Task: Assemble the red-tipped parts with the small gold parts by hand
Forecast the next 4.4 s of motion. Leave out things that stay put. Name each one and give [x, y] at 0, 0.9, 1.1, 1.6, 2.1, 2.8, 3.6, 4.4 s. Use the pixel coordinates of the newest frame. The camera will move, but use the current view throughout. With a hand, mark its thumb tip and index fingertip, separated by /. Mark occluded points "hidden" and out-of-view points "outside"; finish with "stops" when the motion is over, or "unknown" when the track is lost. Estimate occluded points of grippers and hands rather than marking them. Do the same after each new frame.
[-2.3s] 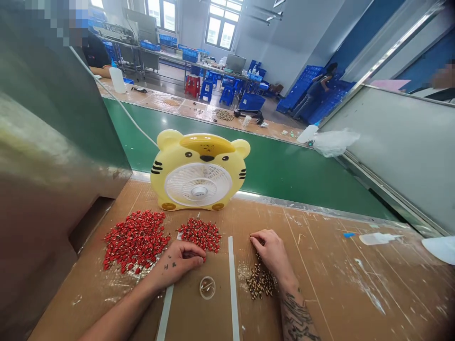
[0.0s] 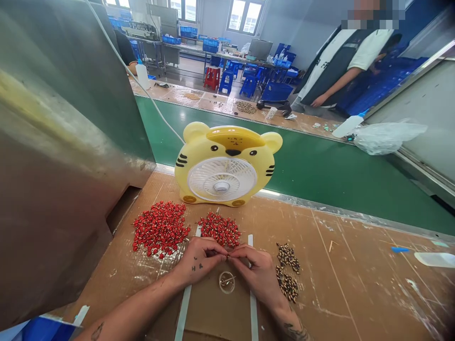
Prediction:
thin wooden toothpick: [228, 280] [228, 280] [228, 280] [230, 281] [228, 283] [228, 280] [241, 264] [237, 259]
left hand: [225, 256]/[231, 257] [199, 227]/[205, 227] [199, 228]/[206, 227] [180, 232]/[186, 232] [193, 231]/[197, 234] [223, 254]/[220, 248] [227, 257]/[227, 254] [228, 260]/[229, 256]
right hand: [231, 257]/[229, 259] [244, 253]/[238, 253] [243, 255]/[238, 256] [235, 279]/[233, 280] [230, 288]/[232, 289] [234, 280]/[237, 288] [252, 265]/[248, 271] [248, 258]/[251, 273]

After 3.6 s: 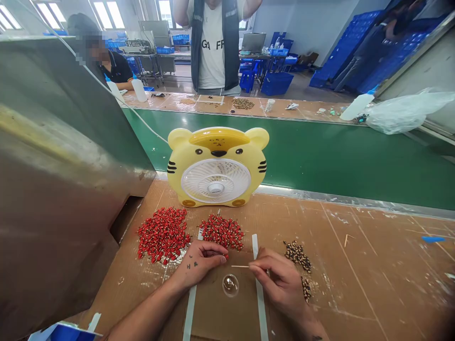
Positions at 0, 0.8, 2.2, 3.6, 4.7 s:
thin wooden toothpick: [242, 266] [237, 261] [229, 286] stops
left hand: [227, 260]/[228, 256] [229, 262]/[230, 258] [226, 259]/[226, 253] [220, 255]/[228, 255] [219, 252]/[225, 251]
right hand: [252, 267]/[249, 273] [248, 259]/[253, 274] [283, 266]/[276, 270] [231, 259]/[225, 262] [228, 253]/[223, 253]

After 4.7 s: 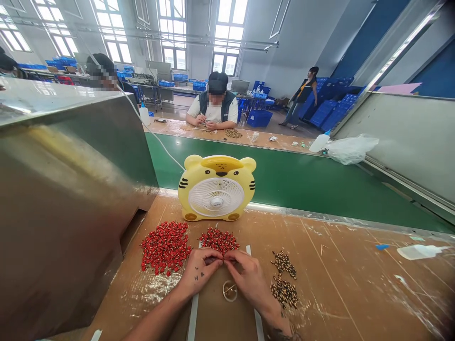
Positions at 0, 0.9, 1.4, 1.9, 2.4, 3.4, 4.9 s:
thin wooden toothpick: [230, 289] [231, 290] [227, 287] [229, 285] [231, 283] [240, 282] [230, 288]
small red-tipped part: hidden hidden hidden [219, 260] [217, 264] [226, 269] [223, 265]
left hand: [220, 261]/[226, 260] [191, 253]/[194, 258] [196, 251]/[197, 259] [218, 257]/[219, 261] [219, 264]/[220, 263] [221, 266]/[226, 271] [217, 265]/[224, 270]
right hand: [229, 260]/[224, 260] [233, 286]/[235, 292] [230, 288]/[230, 288] [223, 286]/[229, 288] [232, 280]/[234, 290] [246, 279]/[248, 287] [275, 253]/[272, 258]

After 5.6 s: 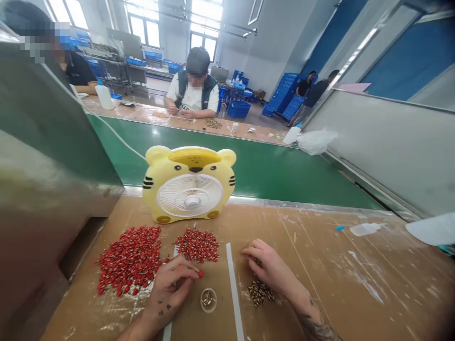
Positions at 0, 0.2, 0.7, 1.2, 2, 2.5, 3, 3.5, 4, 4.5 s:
small red-tipped part: [200, 274] [198, 270] [197, 268] [195, 269] [199, 272] [198, 270] [197, 270] [200, 258] hidden hidden
small gold part: hidden [227, 256] [200, 268] [198, 268] [202, 270] [199, 273] [199, 271] [201, 260] hidden hidden
left hand: [192, 273]/[199, 279] [192, 270]/[198, 274] [189, 270]/[197, 274] [188, 270]/[196, 276] [196, 275]/[200, 272] [196, 272]/[199, 274] [193, 274]/[200, 273] [192, 260]/[199, 261] [176, 248]/[181, 249] unknown
right hand: [250, 257]/[242, 260] [232, 257]/[225, 262] [201, 267]/[201, 270] [199, 269]/[197, 273] [204, 268]/[201, 273] [203, 276]/[196, 270] [205, 273]/[197, 271] [207, 263]/[201, 259] [221, 260]/[215, 257] [215, 274]/[207, 274]

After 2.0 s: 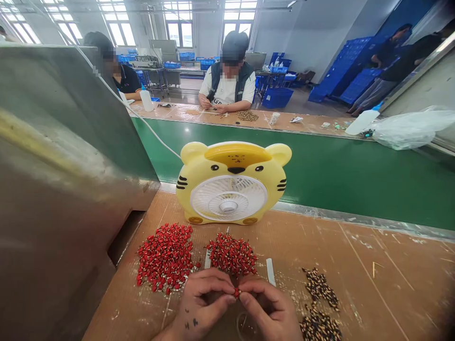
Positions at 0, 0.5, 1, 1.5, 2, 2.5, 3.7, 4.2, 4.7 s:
small red-tipped part: [237, 294] [235, 291] [234, 291] [236, 274] hidden hidden hidden hidden hidden
small gold part: [240, 293] [237, 295] [236, 293] [238, 276] hidden hidden hidden hidden hidden
left hand: [234, 297]/[238, 295] [233, 293]/[237, 297] [229, 293]/[238, 297] [226, 273]/[235, 277] [208, 256]/[214, 257] unknown
right hand: [244, 292]/[238, 293] [241, 300]/[234, 292] [243, 296]/[234, 292] [246, 283]/[238, 275] [265, 286]/[256, 278] [255, 299]/[245, 295] [249, 328]/[250, 335] unknown

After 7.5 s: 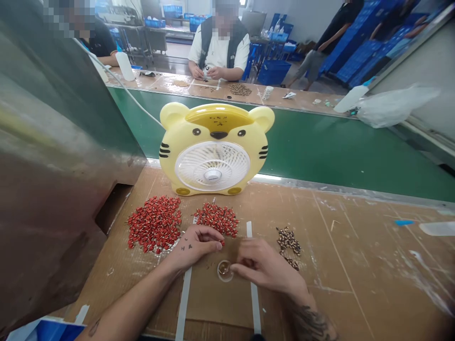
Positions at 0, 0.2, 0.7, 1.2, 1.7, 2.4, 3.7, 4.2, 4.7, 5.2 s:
small gold part: hidden hidden [275, 227] [226, 242] [226, 241] [224, 242] hidden hidden hidden hidden
left hand: [224, 247]/[223, 241] [222, 245]/[222, 240] [223, 244]/[222, 240] [224, 245]/[225, 241] [224, 243]/[226, 241] [219, 244]/[224, 244] [180, 221]/[182, 223] [185, 221]/[192, 223] [215, 240]/[214, 239] [218, 246]/[219, 242]
right hand: [234, 265]/[248, 271] [271, 229]/[271, 234] [281, 228]/[276, 230] [231, 245]/[228, 247] [230, 244]/[229, 246] [229, 244]/[224, 247] [228, 265]/[232, 273] stops

